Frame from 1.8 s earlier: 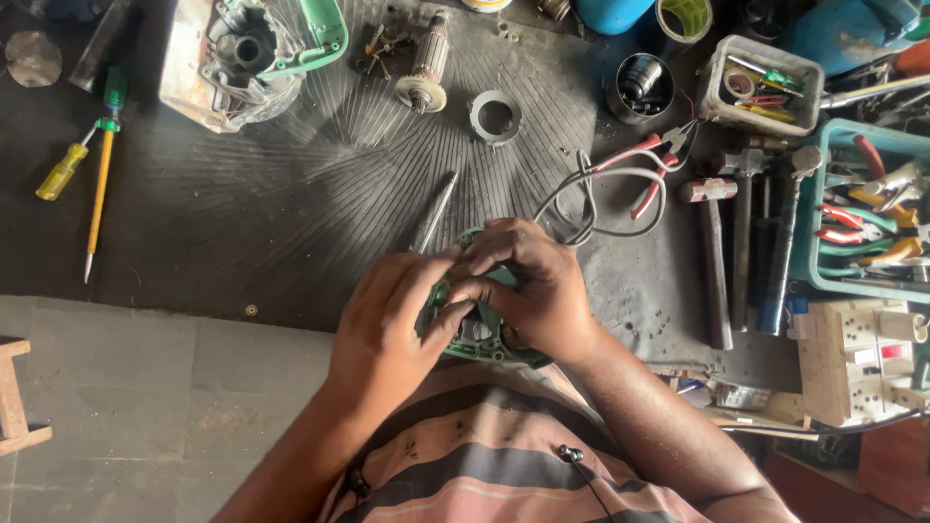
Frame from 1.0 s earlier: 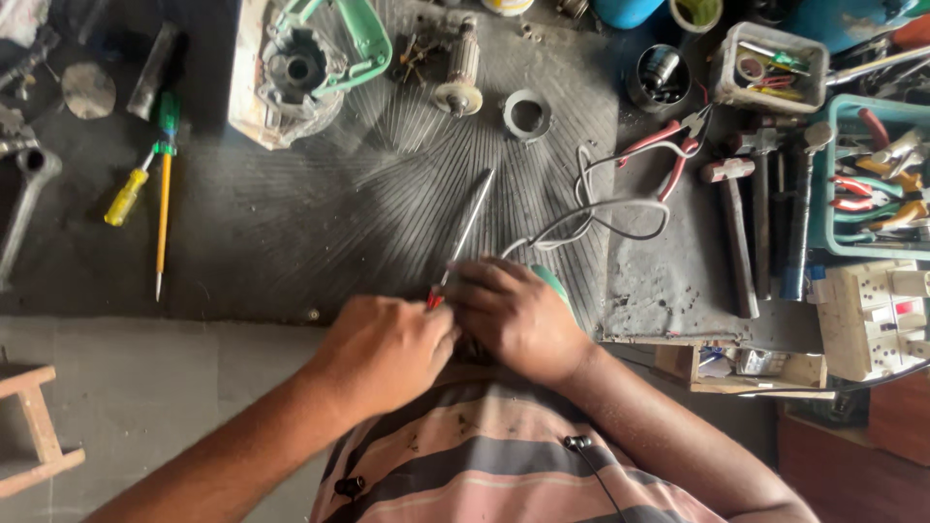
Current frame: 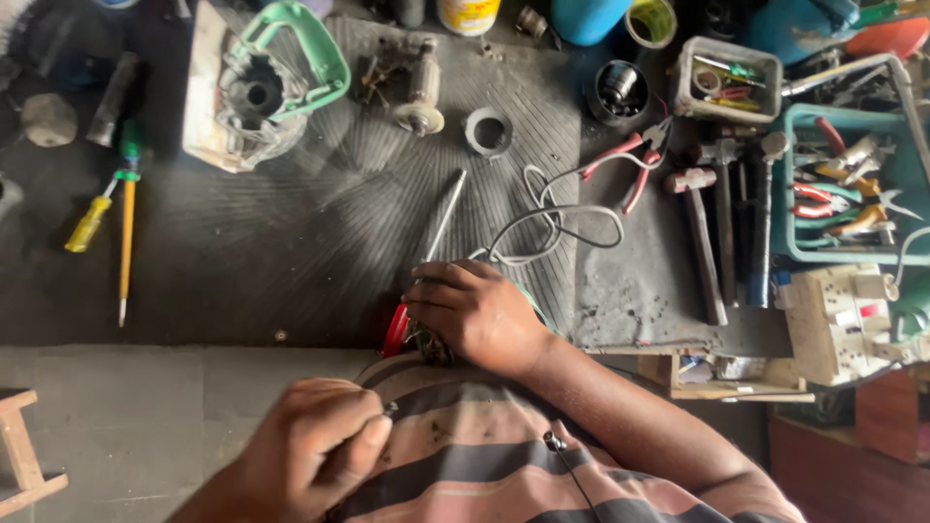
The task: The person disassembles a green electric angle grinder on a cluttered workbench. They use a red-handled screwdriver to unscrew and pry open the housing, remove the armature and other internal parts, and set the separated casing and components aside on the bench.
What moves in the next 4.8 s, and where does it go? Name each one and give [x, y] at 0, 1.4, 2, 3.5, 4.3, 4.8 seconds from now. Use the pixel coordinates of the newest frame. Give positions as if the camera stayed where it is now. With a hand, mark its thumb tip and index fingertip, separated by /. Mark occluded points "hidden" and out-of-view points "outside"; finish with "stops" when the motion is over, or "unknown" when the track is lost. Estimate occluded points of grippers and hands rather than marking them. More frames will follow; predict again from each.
green plastic motor housing: [468, 323] [546, 309] [520, 303] [482, 329] stops
red-handled screwdriver: [424, 267] [424, 267] [424, 267] [431, 300] hidden hidden
gray power cord: [552, 225] [572, 210] stops
left hand: [384, 421]/[357, 434] [480, 321]/[485, 319] [425, 269]/[432, 263] [479, 353]/[480, 282] [522, 376]/[505, 397] [514, 339]/[513, 382]
right hand: [431, 328]/[414, 311] [644, 248]/[624, 255] [505, 342]/[483, 244] [470, 371]/[460, 297] [472, 367]/[469, 298] [483, 332]/[481, 271]

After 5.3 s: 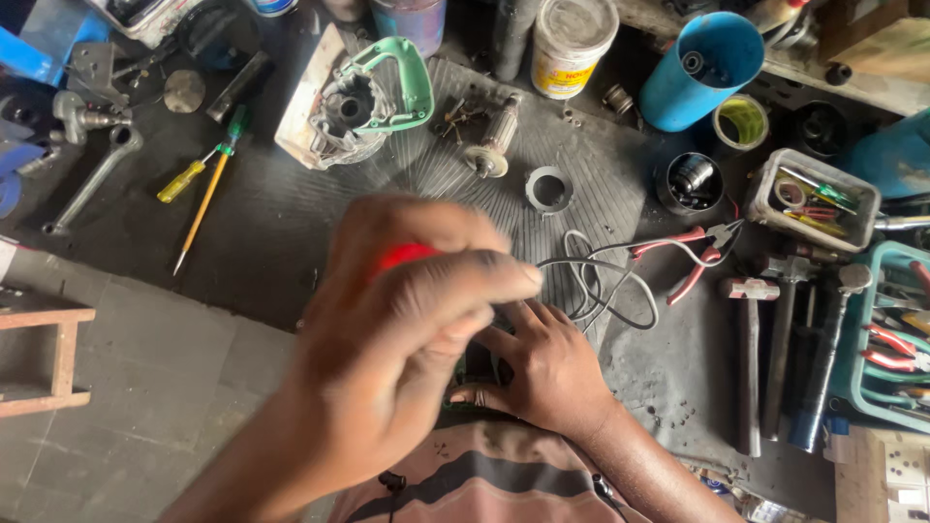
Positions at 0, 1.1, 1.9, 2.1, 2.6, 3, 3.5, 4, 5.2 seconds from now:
green plastic motor housing: [480, 366] [498, 381] [500, 379] stops
red-handled screwdriver: [407, 261] [450, 333] [460, 316] [480, 321] [508, 265] [435, 292] [422, 277] [448, 283] [440, 313]
left hand: [462, 309]/[493, 268] [456, 343]/[478, 254] [525, 323]/[505, 226] [557, 382]/[520, 247] [512, 327]/[540, 277] [484, 324]/[487, 308] [475, 318]/[479, 287] [475, 332]/[496, 300] [479, 331]/[486, 323]
right hand: [458, 397]/[472, 327] [472, 375]/[458, 308] [476, 362]/[483, 331] [473, 346]/[477, 297] [480, 323]/[475, 288] [482, 336]/[478, 304] [477, 334]/[486, 312] [475, 333]/[482, 307] [482, 335]/[492, 311]

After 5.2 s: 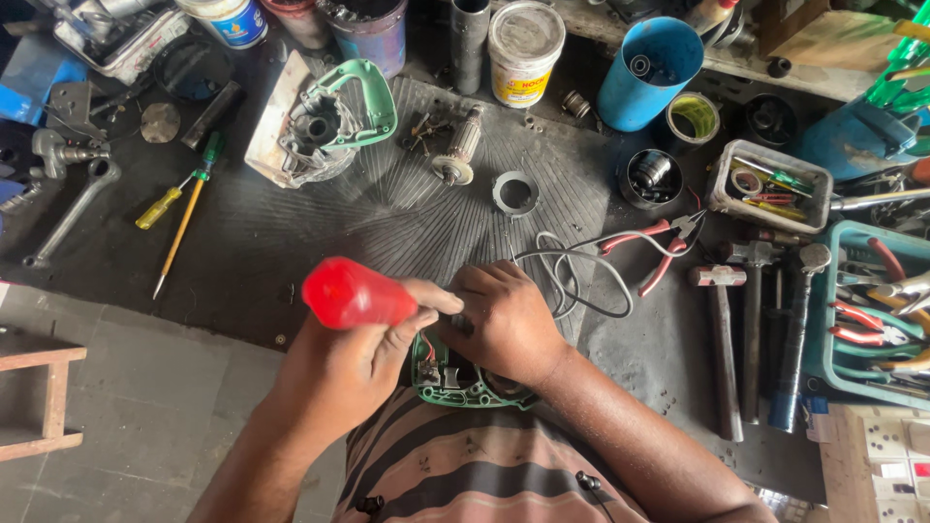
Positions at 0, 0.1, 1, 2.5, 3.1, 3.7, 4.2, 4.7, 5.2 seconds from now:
red-handled screwdriver: [384, 301] [363, 299] [404, 291] hidden hidden hidden [323, 232] [386, 232] [369, 261]
left hand: [426, 317]/[431, 309] [423, 306]/[425, 297] [443, 310]/[422, 287] [383, 157]/[403, 237] unknown
right hand: [445, 330]/[453, 306] [441, 329]/[450, 312] [442, 326]/[452, 303] [432, 326]/[434, 301] [444, 325]/[438, 304] [453, 328]/[456, 291] [429, 325]/[447, 282] [421, 328]/[438, 281] [429, 327]/[435, 287]

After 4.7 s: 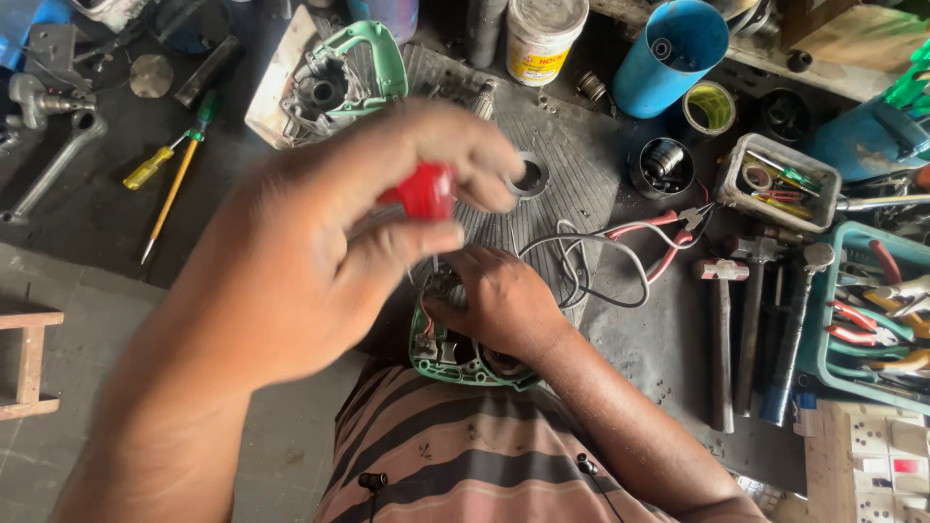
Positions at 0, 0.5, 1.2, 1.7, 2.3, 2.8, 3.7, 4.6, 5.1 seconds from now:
green plastic motor housing: [468, 343] [468, 349] [467, 350] [459, 348] [461, 352] [470, 346] [479, 326] stops
red-handled screwdriver: [427, 198] [413, 242] [455, 218] [436, 208] [363, 182] [332, 122] [394, 227] stops
left hand: [444, 214]/[483, 134] [501, 284]/[463, 172] [456, 270]/[446, 256] [455, 264]/[451, 245] [428, 257]/[423, 226] [365, 202]/[373, 208] [438, 282]/[444, 262] [426, 232]/[448, 229] [440, 251]/[464, 247]
right hand: [428, 307]/[448, 260] [438, 306]/[446, 265] [437, 303]/[443, 280] [437, 297]/[439, 277] [432, 304]/[434, 276] [447, 294]/[443, 277] [468, 271]/[466, 255] [467, 297]/[471, 272] [466, 269]/[456, 236]

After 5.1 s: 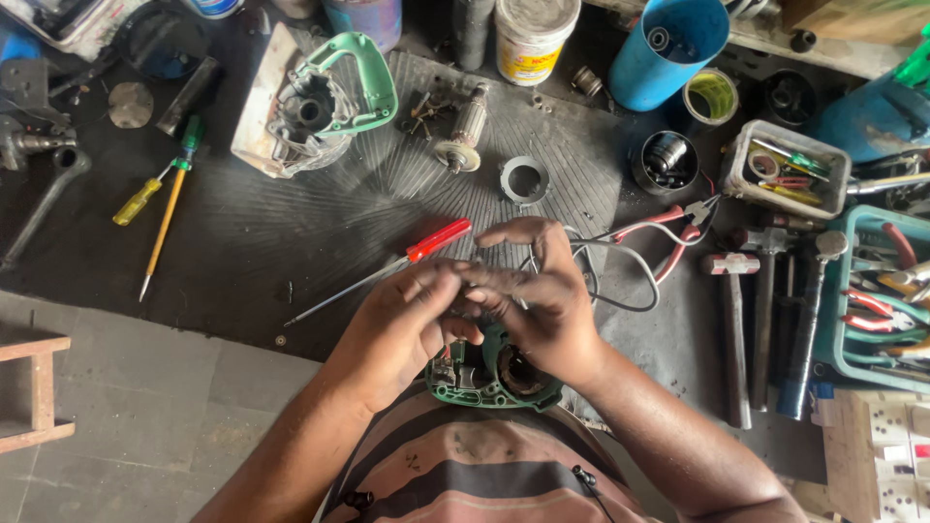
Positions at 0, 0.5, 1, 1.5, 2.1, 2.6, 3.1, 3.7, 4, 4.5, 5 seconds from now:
green plastic motor housing: [487, 363] [477, 356] [483, 359] [476, 350] [464, 348] [453, 346] [456, 326] [461, 318] [459, 316] [461, 315] [455, 302]
red-handled screwdriver: [389, 267] [389, 267] [389, 267] [389, 267] [379, 245] [124, 284] [397, 395] [469, 404] [493, 418] [579, 441] [525, 497]
small gray cord clamp: [468, 293] [417, 233] hidden hidden hidden hidden hidden hidden hidden hidden hidden
left hand: [444, 284]/[469, 276] [411, 242]/[431, 242] [418, 125]/[420, 111] [370, 282]/[366, 252] [309, 293]/[307, 293] outside [430, 407]/[379, 318] [467, 421]/[446, 345] [492, 430]/[500, 360] [545, 457]/[591, 410] [603, 520]/[661, 506]
right hand: [472, 302]/[460, 271] [468, 341]/[457, 288] [462, 348]/[451, 304] [461, 336]/[450, 306] [452, 398]/[451, 366] [445, 395]/[450, 370] [460, 385]/[448, 344] [468, 383]/[455, 341] [469, 372]/[459, 331] [472, 379]/[453, 335] [467, 372]/[448, 316]

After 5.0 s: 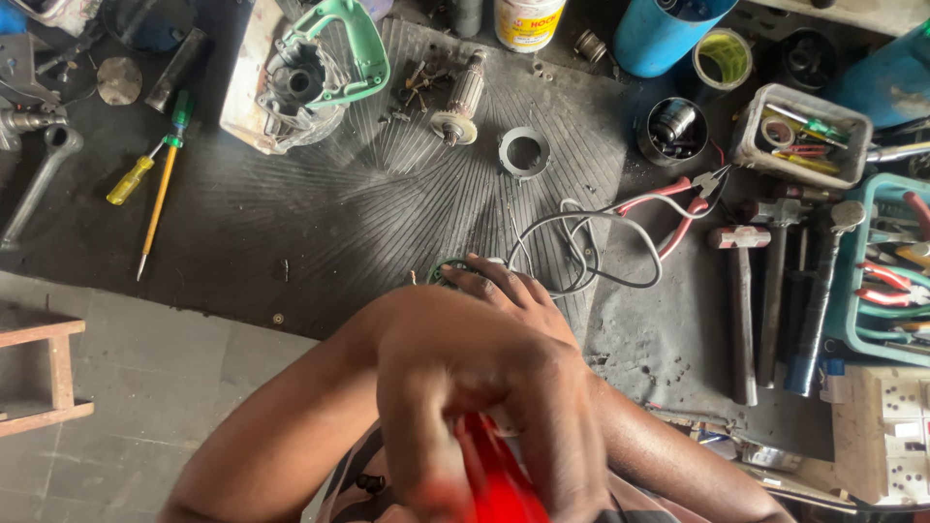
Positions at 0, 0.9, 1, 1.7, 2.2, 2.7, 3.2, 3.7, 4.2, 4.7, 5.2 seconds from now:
green plastic motor housing: [448, 276] [445, 274] [440, 283] [445, 272] [459, 310] [450, 329] [459, 327] [459, 322] [460, 323] [461, 319] [456, 311]
red-handled screwdriver: [491, 468] [576, 442] [561, 462] [458, 466] [372, 299] [462, 317] [479, 302] [375, 228] [372, 361] [397, 382] [460, 397]
left hand: [577, 492]/[646, 478] outside/[801, 444] outside/[776, 453] [518, 457]/[526, 367] [458, 333]/[430, 328] [415, 339]/[413, 326] [425, 329]/[414, 318] [364, 281]/[388, 275] [421, 359]/[423, 361] [434, 377]/[438, 351] [432, 374]/[446, 356]
right hand: [461, 348]/[441, 291] [456, 346]/[432, 304] [459, 349]/[435, 309] [458, 356]/[439, 303] [450, 372]/[454, 329] [450, 378]/[451, 327] [453, 380]/[444, 313] [451, 374]/[454, 313] [452, 375]/[458, 324] [457, 375]/[456, 336] [463, 356]/[451, 330]

